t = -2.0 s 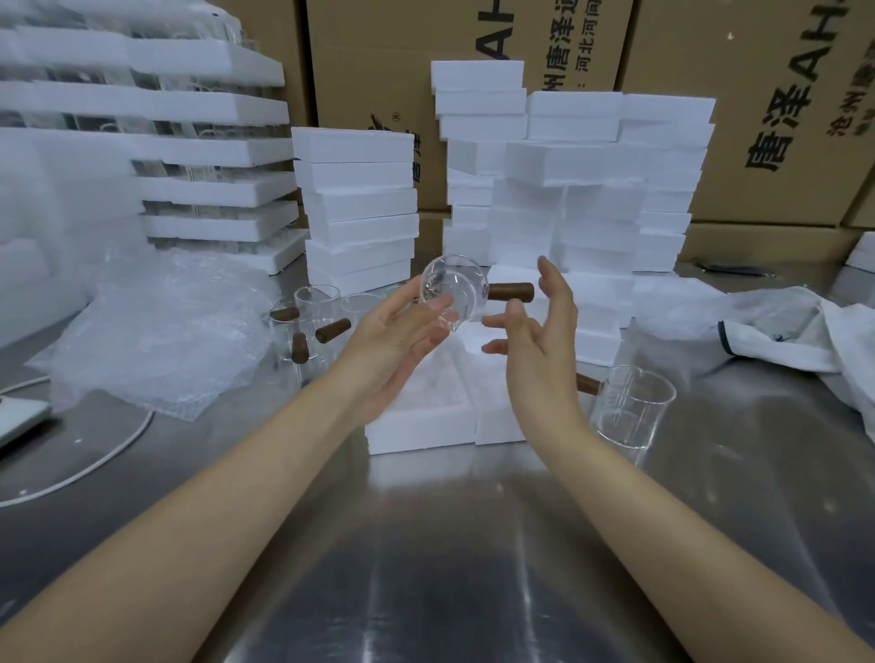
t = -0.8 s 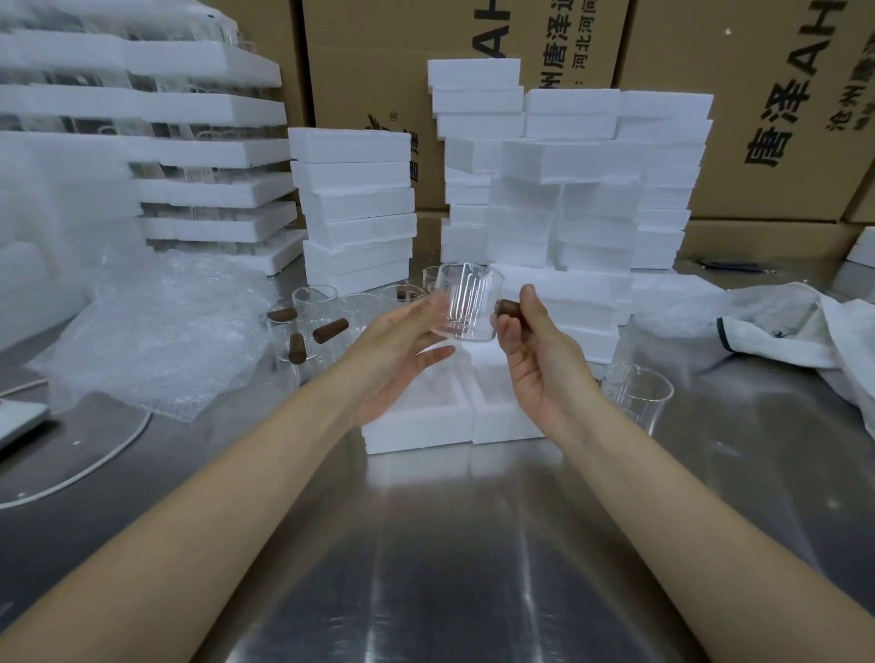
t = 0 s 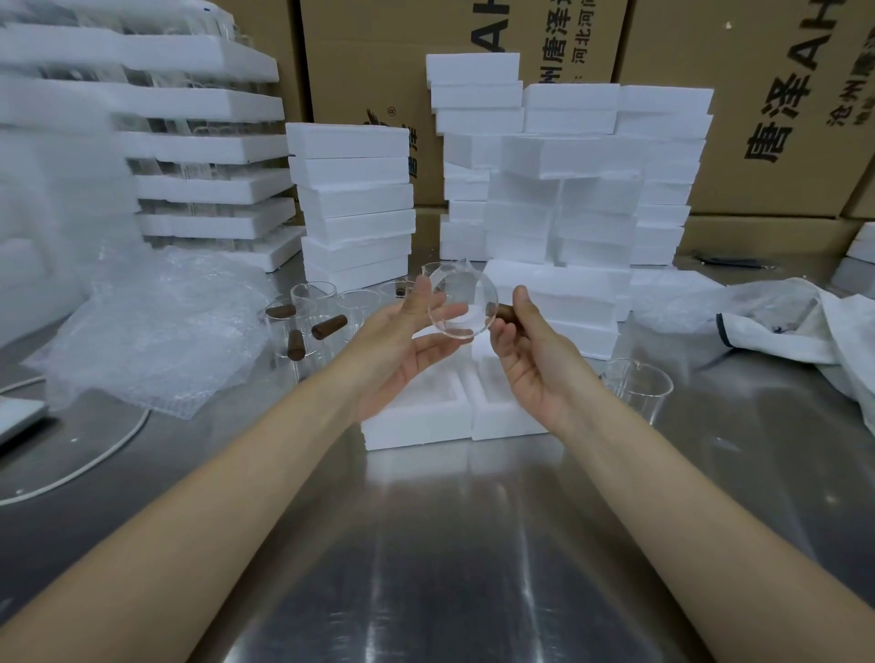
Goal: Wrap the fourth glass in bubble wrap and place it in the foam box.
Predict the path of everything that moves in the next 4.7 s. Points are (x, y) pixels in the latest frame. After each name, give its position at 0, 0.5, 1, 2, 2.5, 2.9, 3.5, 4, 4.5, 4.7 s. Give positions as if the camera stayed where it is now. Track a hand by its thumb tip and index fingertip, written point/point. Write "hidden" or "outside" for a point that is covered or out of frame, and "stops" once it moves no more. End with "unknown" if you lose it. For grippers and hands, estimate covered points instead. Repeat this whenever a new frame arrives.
glass cup with wooden handle: (462, 302) (463, 296) (464, 292) (450, 293) (455, 291) (449, 275) (462, 296) (459, 296) (469, 296) (467, 295)
left hand: (423, 271)/(454, 293) (435, 273)/(453, 299) (426, 272)/(460, 306) (419, 279)/(429, 316) (420, 288)/(431, 311) (424, 283)/(438, 288) (442, 306)/(455, 307) (437, 301)/(448, 300) (431, 302)/(441, 287) (426, 295)/(435, 287)
right hand: (515, 286)/(487, 308) (513, 291)/(490, 308) (507, 288)/(489, 309) (504, 285)/(480, 314) (501, 297)/(483, 314) (496, 283)/(472, 295) (489, 289)/(467, 306) (486, 290)/(465, 316) (478, 298)/(490, 292) (453, 319)/(499, 287)

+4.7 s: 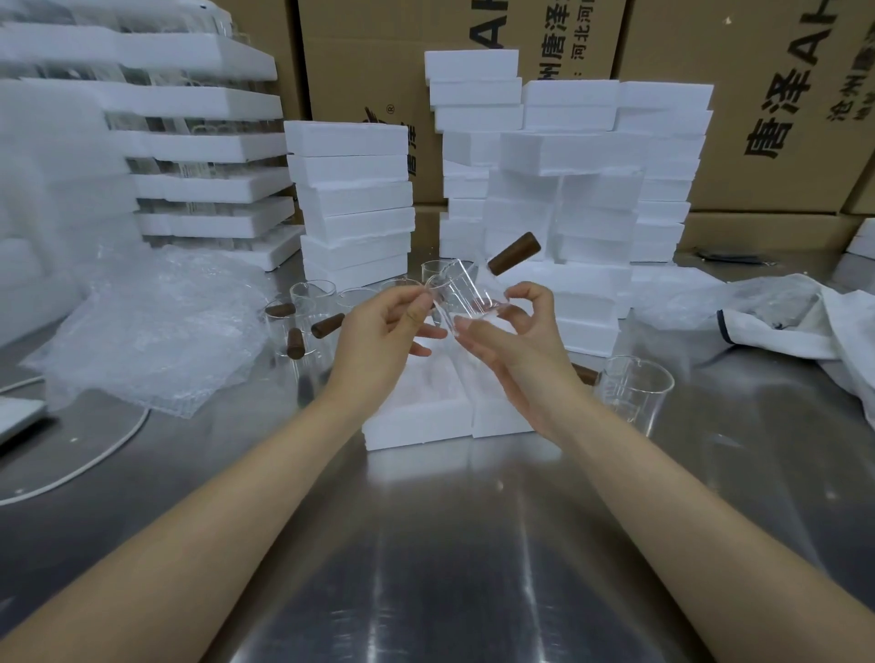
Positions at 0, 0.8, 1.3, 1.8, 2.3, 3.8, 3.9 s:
glass cup with wooden handle: (466, 293) (477, 291) (483, 302) (506, 287) (516, 282) (462, 298) (476, 292)
bubble wrap sheet: hidden hidden (170, 326) (405, 269) (423, 315) (435, 247) (449, 251)
left hand: (426, 293)/(435, 285) (355, 263)/(383, 262) (218, 364)/(211, 355) (364, 267)/(374, 236) (432, 376)/(436, 316) (448, 314)/(461, 273) (439, 333)/(467, 278)
right hand: (453, 316)/(499, 284) (455, 319)/(518, 253) (459, 328)/(510, 272) (495, 291)/(546, 251) (541, 258)/(523, 293) (465, 316)/(443, 317) (477, 304)/(455, 309)

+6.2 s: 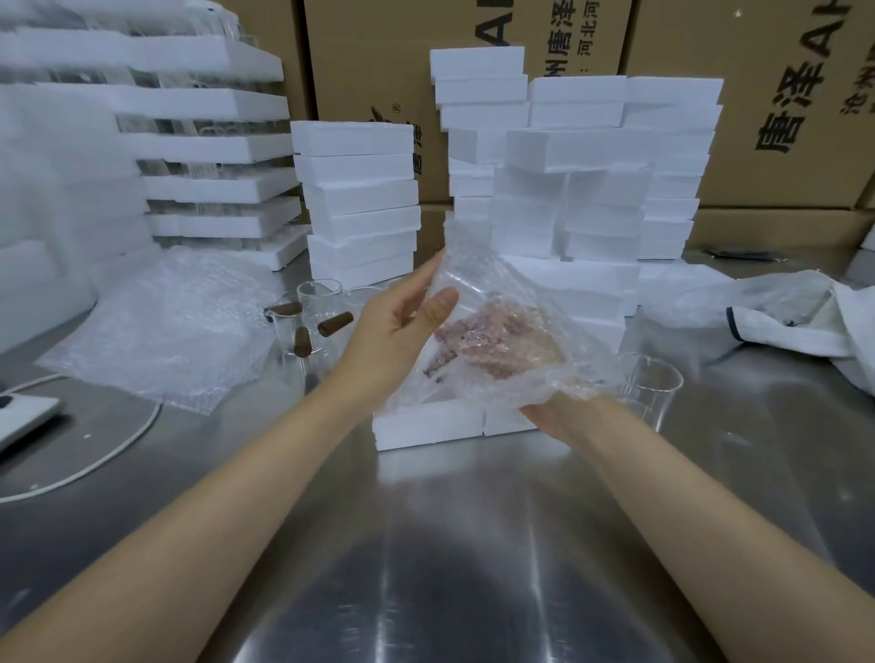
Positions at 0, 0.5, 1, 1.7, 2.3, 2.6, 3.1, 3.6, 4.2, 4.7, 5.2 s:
glass cup with wooden handle: hidden (472, 304) (465, 284) (462, 302) (454, 294) (433, 271) (442, 313) (439, 316) (460, 326) (463, 326) (484, 315)
bubble wrap sheet: (499, 328) (500, 315) (482, 275) (468, 294) (454, 290) (433, 264) (445, 310) (443, 316) (465, 319) (466, 321) (487, 311)
left hand: (455, 288)/(454, 240) (448, 273)/(440, 251) (451, 288)/(433, 264) (477, 301)/(450, 268) (470, 303)/(441, 267) (459, 276)/(416, 244) (468, 295)/(462, 272) (421, 298)/(453, 282) (460, 298)/(452, 302) (448, 312)/(458, 276) (461, 299)/(447, 289)

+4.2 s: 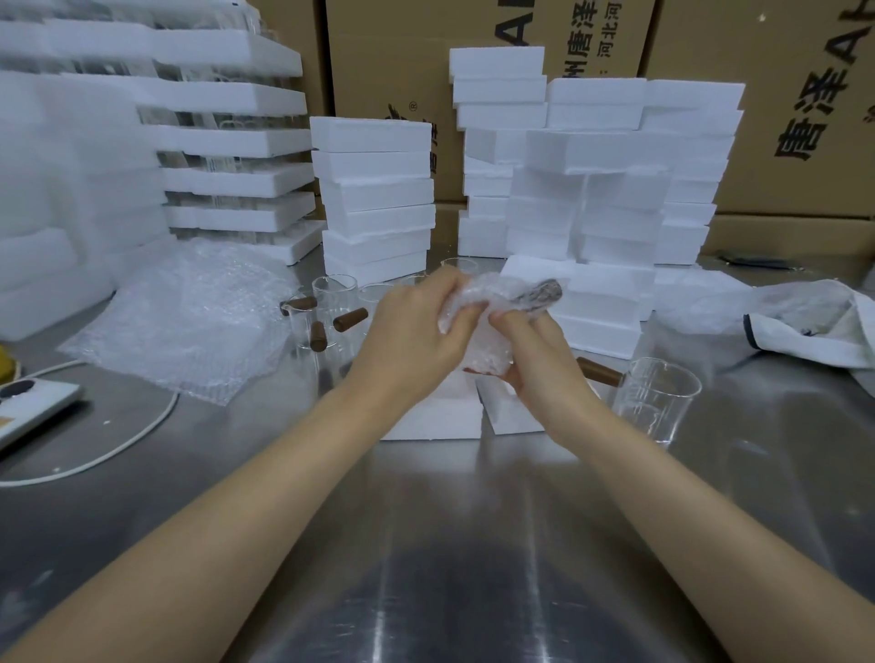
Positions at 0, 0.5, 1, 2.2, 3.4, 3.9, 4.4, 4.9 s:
glass cup with wooden handle: (479, 325) (482, 326) (503, 315) (466, 323) (462, 340) (459, 340) (456, 345) (444, 316)
bubble wrap sheet: (484, 319) (485, 320) (505, 311) (469, 315) (465, 335) (462, 335) (458, 341) (444, 307)
left hand: (480, 298)/(472, 301) (467, 311)/(478, 276) (482, 299)/(467, 288) (442, 298)/(443, 308) (456, 306)/(478, 292) (459, 310)/(459, 302) (466, 308)/(466, 302) (433, 283)/(420, 280)
right hand: (489, 320)/(466, 299) (483, 295)/(468, 292) (512, 283)/(499, 280) (481, 308)/(458, 307) (482, 309)/(454, 310) (478, 305)/(453, 306) (480, 304)/(454, 311) (460, 321)/(459, 288)

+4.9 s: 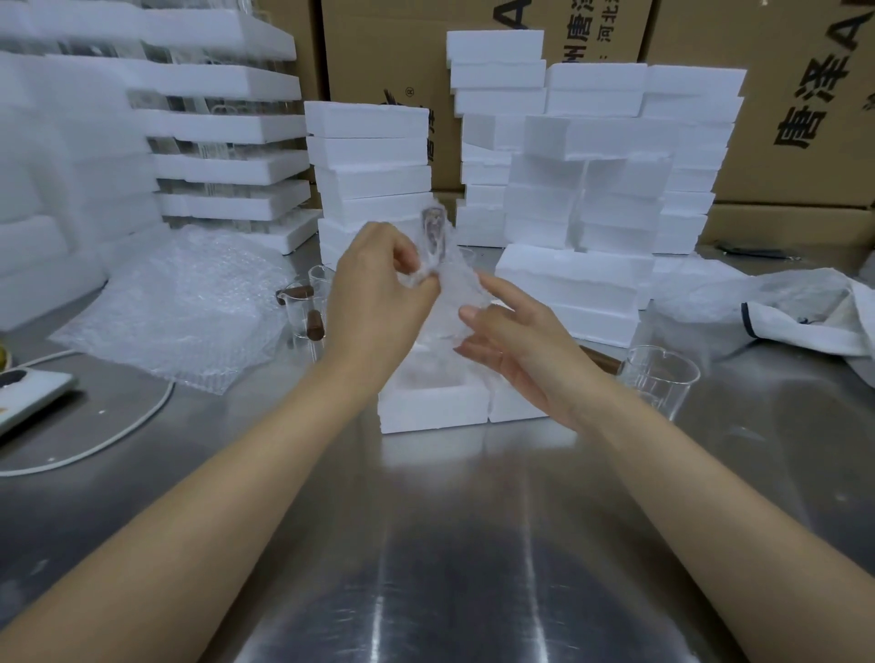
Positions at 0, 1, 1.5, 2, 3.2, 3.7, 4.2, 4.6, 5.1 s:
glass cup with wooden handle: (443, 303) (433, 292) (494, 297) (473, 256) (455, 297) (473, 328) (426, 316) (427, 351) (433, 353)
bubble wrap sheet: (443, 294) (429, 287) (488, 292) (467, 252) (454, 290) (473, 315) (426, 307) (429, 344) (434, 347)
white foam box half: (511, 396) (511, 396) (511, 396) (511, 396) (511, 396) (511, 396) (511, 396) (543, 391) (537, 404)
left hand: (431, 270)/(418, 267) (447, 301)/(467, 280) (515, 328)/(534, 315) (479, 262)/(494, 257) (428, 269)/(434, 301) (454, 291)/(455, 281) (419, 254)/(410, 251) (425, 319)/(417, 318) (385, 318)/(393, 318)
right hand: (458, 308)/(457, 275) (456, 299)/(459, 276) (529, 286)/(530, 312) (495, 255)/(519, 241) (484, 292)/(492, 298) (489, 306)/(464, 297) (485, 355)/(457, 356) (468, 373)/(450, 356) (465, 371)/(452, 351)

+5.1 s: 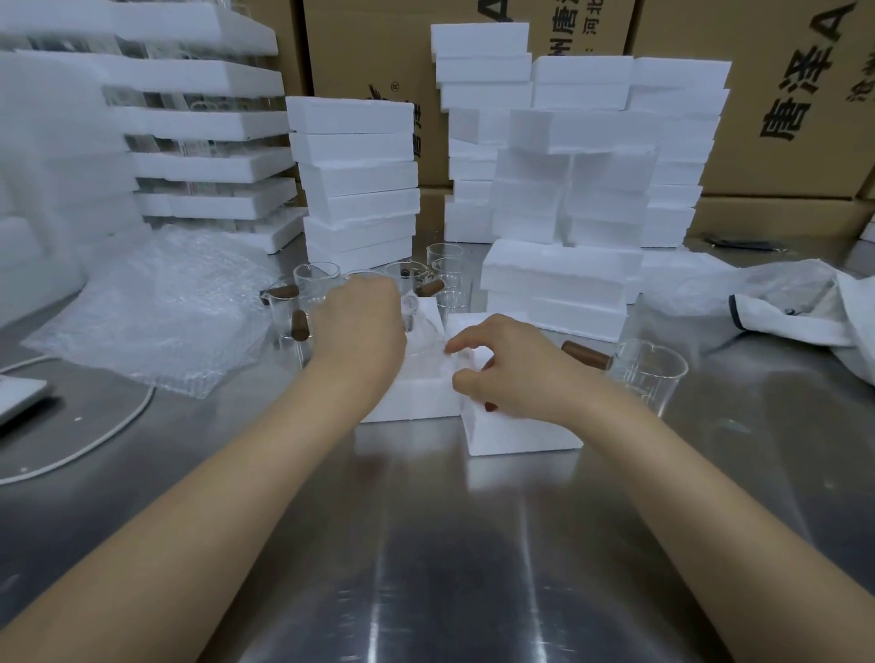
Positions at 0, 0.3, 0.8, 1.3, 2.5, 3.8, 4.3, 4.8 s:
glass cup with wooden handle: (420, 351) (421, 352) (407, 352) (396, 350) (439, 332) hidden hidden hidden
bubble wrap sheet: (421, 346) (422, 346) (408, 346) (399, 346) (449, 332) hidden hidden hidden
white foam box half: (414, 372) (414, 372) (414, 372) (411, 371) (456, 365) stops
white foam box half: (520, 403) (513, 411) (525, 423) (556, 259) (476, 274) (458, 313) stops
left hand: (370, 317)/(378, 317) (376, 316)/(381, 317) (400, 319)/(371, 336) (374, 320)/(386, 320) (432, 322)/(397, 243) (425, 305)/(400, 267) (421, 305)/(398, 271) (417, 302)/(427, 306)
right hand: (453, 369)/(439, 349) (449, 371)/(438, 354) (450, 373)/(445, 336) (563, 233)/(617, 171) (546, 247)/(568, 258) (539, 298)/(537, 264) (532, 298)/(522, 277) (534, 298)/(522, 275)

